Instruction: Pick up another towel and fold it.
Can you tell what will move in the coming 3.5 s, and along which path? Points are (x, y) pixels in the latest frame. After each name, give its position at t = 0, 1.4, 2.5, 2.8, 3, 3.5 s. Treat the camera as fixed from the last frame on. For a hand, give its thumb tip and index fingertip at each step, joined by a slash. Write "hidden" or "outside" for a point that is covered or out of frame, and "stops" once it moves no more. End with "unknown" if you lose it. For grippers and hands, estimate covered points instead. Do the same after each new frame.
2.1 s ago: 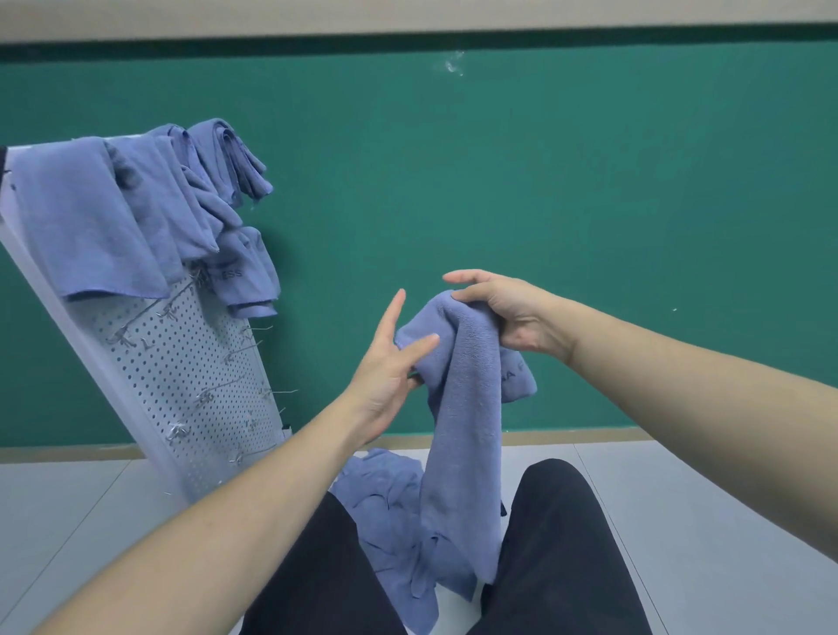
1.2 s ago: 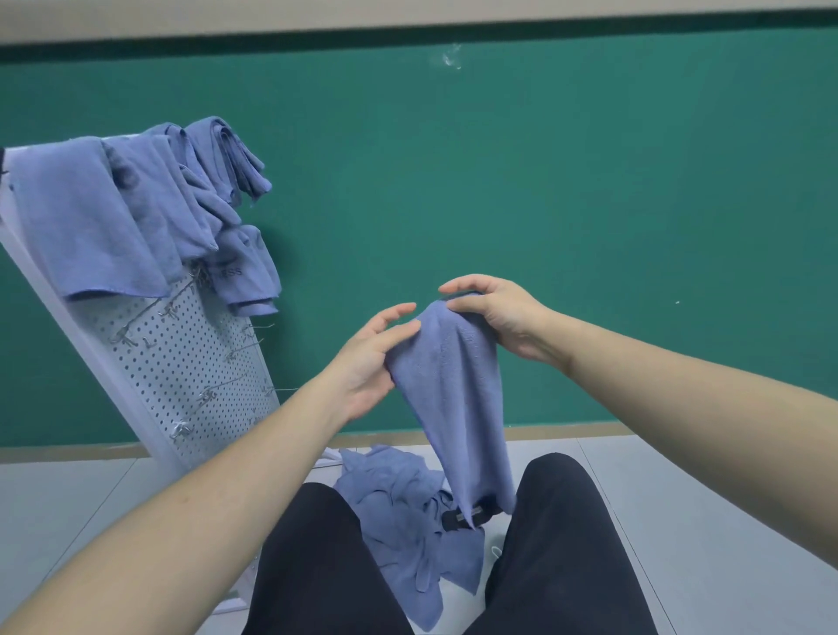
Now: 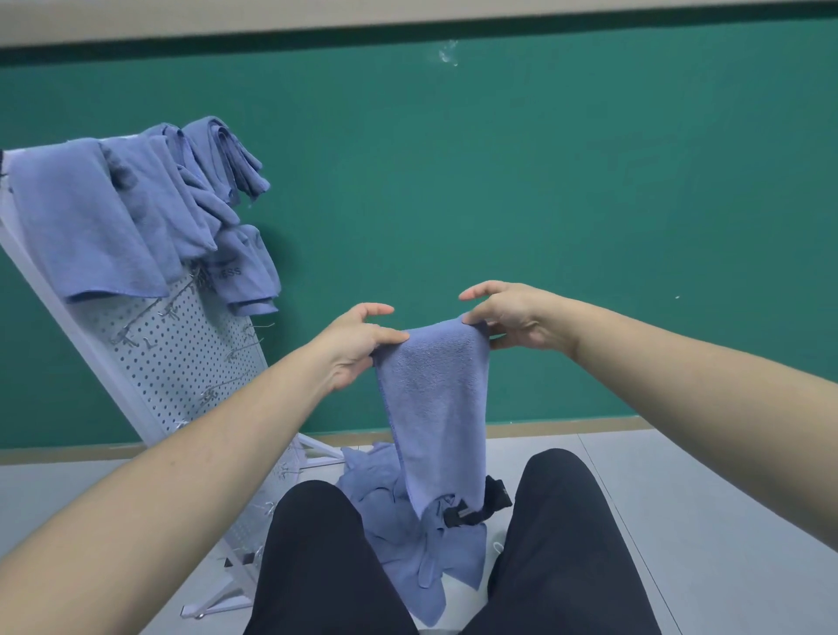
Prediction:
blue towel with FITNESS lettering: (437, 408) (433, 378) (413, 408) (415, 396) (408, 386) (377, 381)
left hand: (407, 340)/(397, 313) (384, 305)/(385, 319) (404, 308)/(399, 306) (393, 310)/(394, 305) (380, 302)/(394, 298) (379, 314)/(354, 305)
right hand: (466, 324)/(458, 303) (440, 287)/(457, 302) (409, 299)/(409, 307) (420, 301)/(395, 302) (406, 318)/(422, 293) (369, 334)/(369, 330)

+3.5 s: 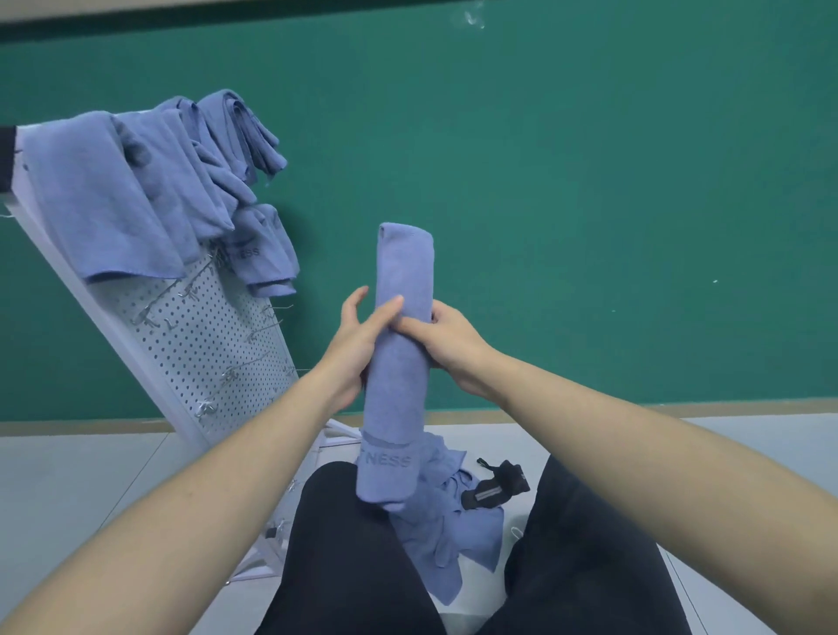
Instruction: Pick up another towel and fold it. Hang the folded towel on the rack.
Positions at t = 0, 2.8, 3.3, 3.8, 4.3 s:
blue towel with FITNESS lettering: (398, 367) (233, 297) (229, 301) (236, 311) (244, 310)
left hand: (400, 297)/(374, 288) (216, 254)/(237, 262) unknown
right hand: (390, 318)/(390, 314) (237, 246)/(228, 242) (237, 240)/(237, 234) (228, 271)/(224, 262) (220, 288)/(234, 289)

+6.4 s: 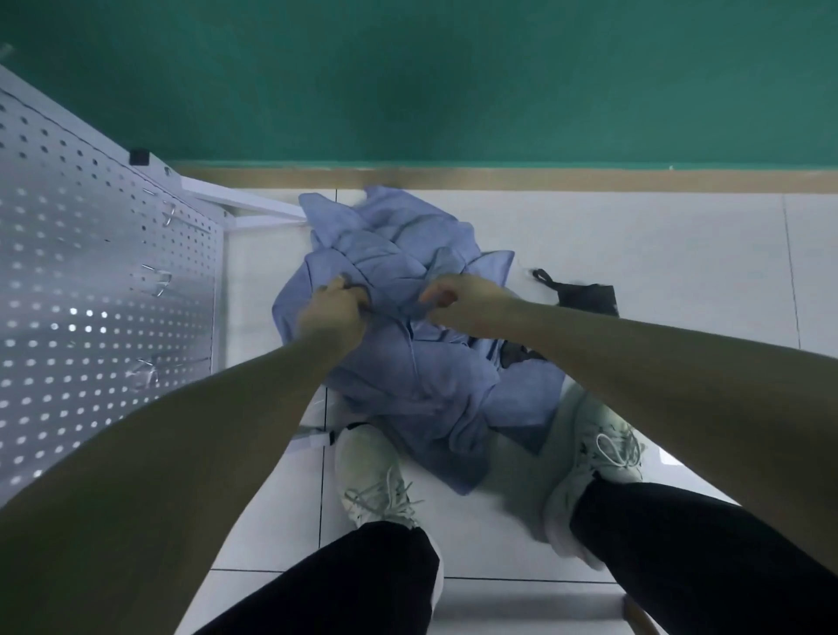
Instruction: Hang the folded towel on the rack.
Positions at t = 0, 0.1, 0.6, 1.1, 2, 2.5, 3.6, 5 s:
blue towel with YOGA lettering: (409, 373) (407, 370) (427, 417) outside hidden hidden hidden hidden
left hand: (363, 305)/(366, 300) (361, 292)/(359, 293) (448, 263)/(456, 259) (579, 255)/(562, 249) unknown
right hand: (435, 310)/(423, 303) (434, 306)/(423, 299) (443, 299)/(431, 254) (561, 324)/(529, 338) unknown

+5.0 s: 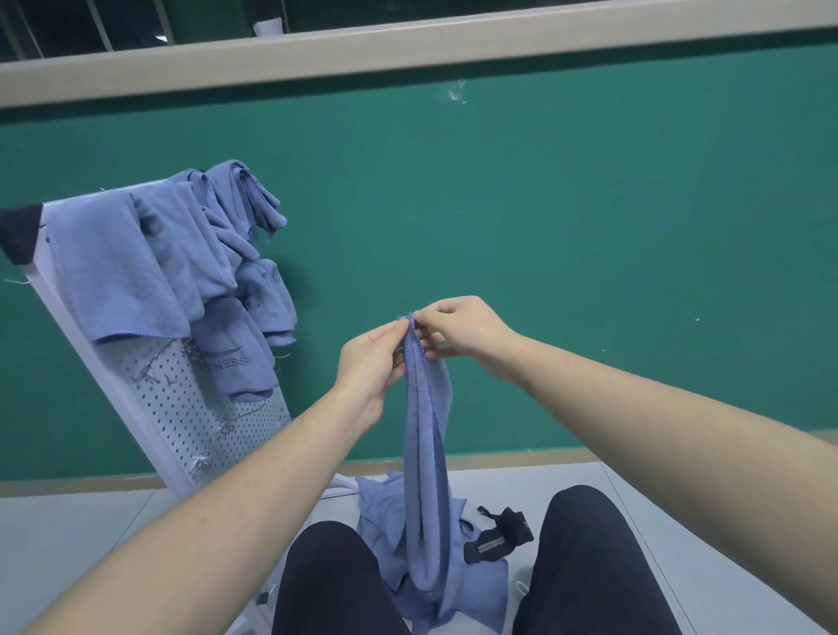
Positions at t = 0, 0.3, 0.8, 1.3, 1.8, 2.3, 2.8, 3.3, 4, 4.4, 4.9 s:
blue towel with YOGA lettering: (427, 458) (430, 455) (424, 442) (412, 434) (452, 432) (464, 451) (443, 434) (422, 458) (471, 421) (469, 452) (438, 434)
left hand: (408, 323)/(418, 323) (406, 325)/(415, 322) (401, 308)/(413, 306) (377, 307)/(387, 306) (383, 323)/(383, 316) (402, 334)/(410, 328) (392, 309)/(402, 315) (402, 320)/(400, 323) (421, 374)/(439, 373) (437, 347)/(450, 339) (404, 339)/(414, 340)
right hand: (415, 318)/(410, 332) (438, 334)/(401, 332) (418, 326)/(427, 308) (449, 344)/(481, 345) (467, 299)/(482, 314) (471, 294)/(490, 287) (473, 284)/(463, 260) (437, 376)/(434, 383) (468, 319)/(456, 325) (471, 308)/(462, 325) (464, 346)/(453, 350)

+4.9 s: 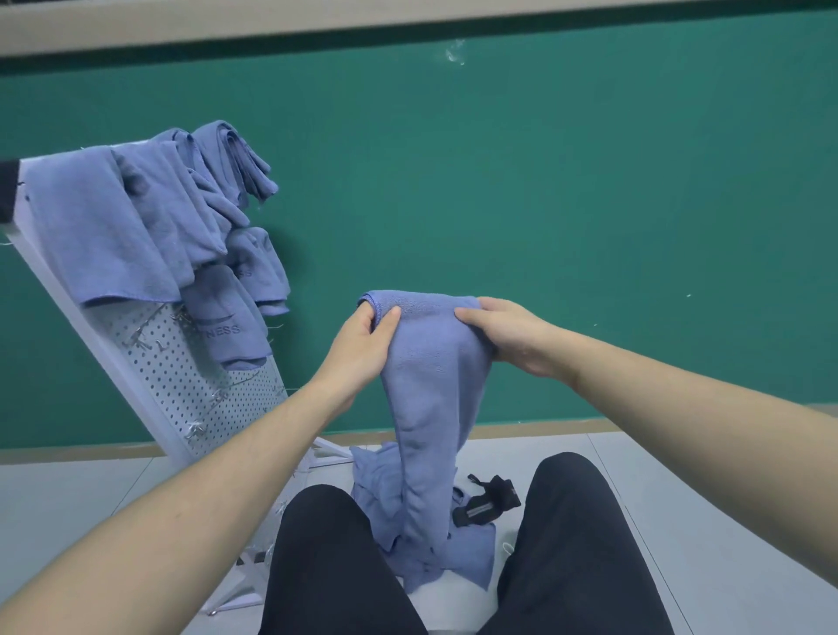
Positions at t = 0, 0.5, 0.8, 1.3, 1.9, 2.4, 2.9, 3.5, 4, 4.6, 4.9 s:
blue towel with YOGA lettering: (429, 399) (439, 427) (434, 430) (434, 430) (459, 431) (442, 440) (439, 429) (442, 441) (438, 378) (431, 407) (446, 421)
left hand: (397, 306)/(407, 307) (395, 328)/(402, 334) (410, 357)/(427, 355) (387, 323)/(392, 323) (399, 360)/(407, 367) (408, 351)/(404, 337) (428, 391)/(433, 355) (408, 381)/(392, 390) (392, 322)/(397, 331) (405, 347)/(401, 352) (418, 348)/(409, 353)
right hand: (456, 314)/(446, 318) (447, 325)/(443, 341) (465, 311)/(456, 331) (447, 362)/(442, 365) (459, 330)/(456, 337) (458, 348)/(472, 320) (455, 362)/(458, 348) (472, 374)/(480, 379) (474, 299)/(472, 324) (448, 349)/(455, 343) (440, 343)/(450, 341)

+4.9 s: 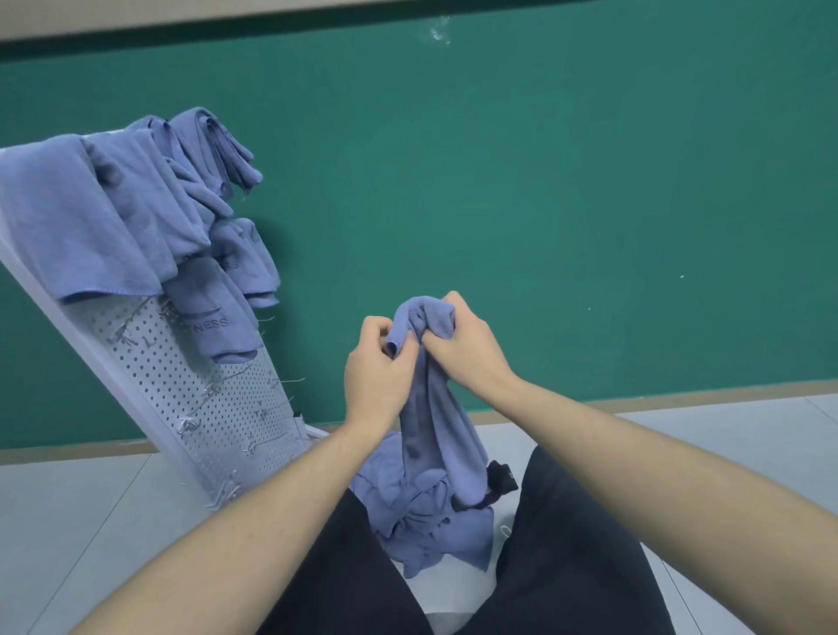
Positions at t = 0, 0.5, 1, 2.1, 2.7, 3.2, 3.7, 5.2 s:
blue towel with YOGA lettering: (437, 408) (426, 412) (398, 381) (258, 379) (181, 380) (170, 338) (154, 333) (165, 347)
left hand: (408, 336)/(398, 342) (403, 320)/(408, 328) (369, 319)/(383, 307) (254, 352)/(265, 347) (185, 338)/(199, 324) (155, 312)/(168, 300) (127, 295)/(127, 283) (165, 349)/(117, 329)
right hand: (429, 330)/(439, 328) (420, 333)/(408, 319) (396, 336)/(421, 279) (298, 336)/(297, 292) (221, 336)/(191, 308) (191, 297)/(172, 273) (162, 281)/(161, 282) (164, 362)/(174, 345)

